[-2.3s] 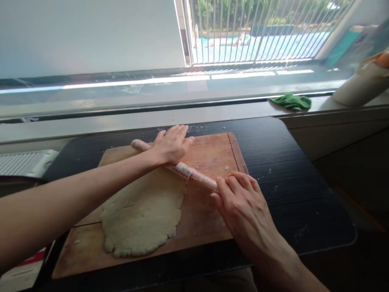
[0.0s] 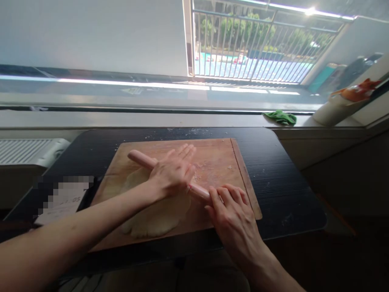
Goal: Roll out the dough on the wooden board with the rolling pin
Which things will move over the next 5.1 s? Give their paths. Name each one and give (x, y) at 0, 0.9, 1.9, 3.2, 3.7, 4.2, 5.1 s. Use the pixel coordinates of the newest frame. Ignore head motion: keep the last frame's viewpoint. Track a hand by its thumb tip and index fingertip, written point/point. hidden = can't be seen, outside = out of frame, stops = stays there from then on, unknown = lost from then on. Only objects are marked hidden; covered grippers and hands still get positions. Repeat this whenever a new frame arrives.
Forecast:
wooden rolling pin with red label: (177, 180) (181, 180) (192, 166) (194, 169) (160, 187) (114, 203) (133, 208)
left hand: (192, 163)/(192, 148) (191, 167)/(197, 150) (208, 148)/(206, 137) (206, 148)/(205, 138) (140, 200)/(145, 173) (108, 228)/(105, 206) (106, 230)/(104, 213)
right hand: (212, 204)/(209, 188) (215, 207)/(213, 190) (219, 195)/(218, 181) (222, 198)/(220, 184) (206, 196)/(204, 189) (131, 159)/(139, 155) (160, 198)/(156, 180)

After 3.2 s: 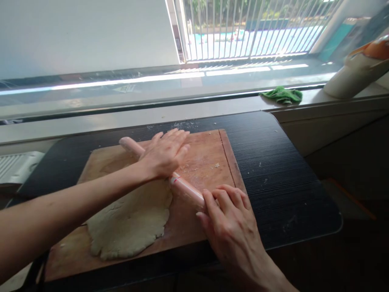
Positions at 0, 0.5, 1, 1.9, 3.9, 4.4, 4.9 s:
wooden rolling pin with red label: (170, 175) (124, 204) (79, 225) (95, 232) (135, 198) (137, 187) (133, 198)
left hand: (187, 146)/(188, 134) (110, 218)/(109, 187) (74, 254)/(67, 231) (64, 261)/(55, 245) (111, 188)/(121, 183) (113, 174)/(123, 171) (112, 191)/(124, 183)
right hand: (203, 211)/(202, 191) (179, 211)/(179, 201) (93, 172)/(108, 164) (129, 215)/(124, 194) (151, 195)/(163, 189) (151, 178)/(163, 173) (151, 194)/(162, 186)

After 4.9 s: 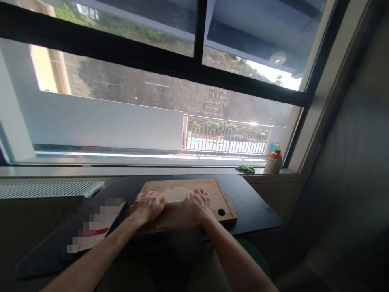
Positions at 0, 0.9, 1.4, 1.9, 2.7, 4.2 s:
wooden rolling pin with red label: (172, 204) (170, 200) (170, 204) (171, 198) (172, 196) (172, 202)
left hand: (165, 197)/(163, 201) (168, 189)/(164, 188) (167, 200)/(164, 193) (168, 192)/(167, 192) (169, 189)/(168, 194) (162, 203)/(160, 193)
right hand: (188, 195)/(189, 199) (187, 189)/(189, 193) (185, 199)/(189, 196) (188, 189)/(190, 192) (189, 187)/(190, 191) (186, 199)/(188, 193)

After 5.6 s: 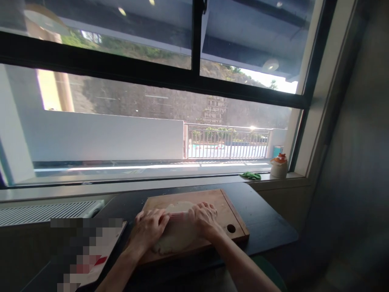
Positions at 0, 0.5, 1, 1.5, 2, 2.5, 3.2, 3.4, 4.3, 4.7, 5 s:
wooden rolling pin with red label: (177, 217) (175, 220) (174, 227) (175, 229) (175, 232) (176, 238) (174, 237) (174, 227) (176, 216) stops
left hand: (169, 214)/(167, 212) (165, 215)/(165, 215) (160, 226)/(161, 224) (160, 230)/(160, 229) (160, 235)/(158, 233) (160, 238)/(158, 238) (157, 242)/(159, 229) (160, 224)/(160, 228) (165, 207)/(164, 213) (166, 214)/(166, 216) (165, 206)/(164, 212)
right hand: (191, 210)/(192, 213) (191, 213)/(192, 214) (192, 226)/(191, 218) (197, 232)/(193, 224) (198, 232)/(194, 229) (199, 233)/(196, 233) (198, 226)/(196, 223) (192, 206)/(192, 211) (186, 203)/(187, 209) (185, 200)/(185, 204) (184, 209)/(185, 211)

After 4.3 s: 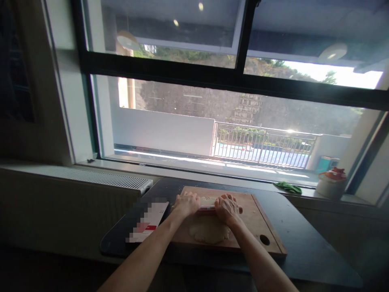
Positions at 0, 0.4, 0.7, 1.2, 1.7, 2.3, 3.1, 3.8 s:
wooden rolling pin with red label: (208, 208) (206, 208) (208, 208) (207, 209) (200, 205) (196, 205) (202, 209) (206, 207)
left hand: (199, 197)/(197, 202) (201, 203)/(199, 205) (199, 196)/(198, 201) (202, 200)/(199, 203) (197, 204)/(195, 208) (192, 204)/(190, 208) (193, 199)/(193, 202) (206, 201)/(205, 199)
right hand: (218, 198)/(218, 204) (217, 195)/(215, 198) (217, 203)/(216, 205) (216, 205)/(216, 203) (208, 194)/(208, 197) (204, 197)/(202, 199) (211, 206)/(211, 205) (219, 207)/(222, 203)

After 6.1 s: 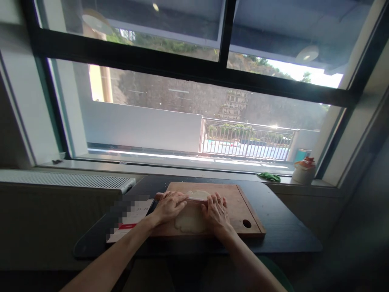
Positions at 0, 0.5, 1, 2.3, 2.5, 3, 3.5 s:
wooden rolling pin with red label: (190, 200) (194, 193) (202, 199) (201, 198) (200, 205) stops
left hand: (186, 201)/(190, 195) (193, 189)/(190, 192) unknown
right hand: (204, 203)/(207, 197) (210, 192)/(211, 198) (216, 192)/(217, 197) (213, 191)/(214, 195) (214, 199)/(214, 198) (211, 190)/(212, 197) (210, 197)/(212, 198)

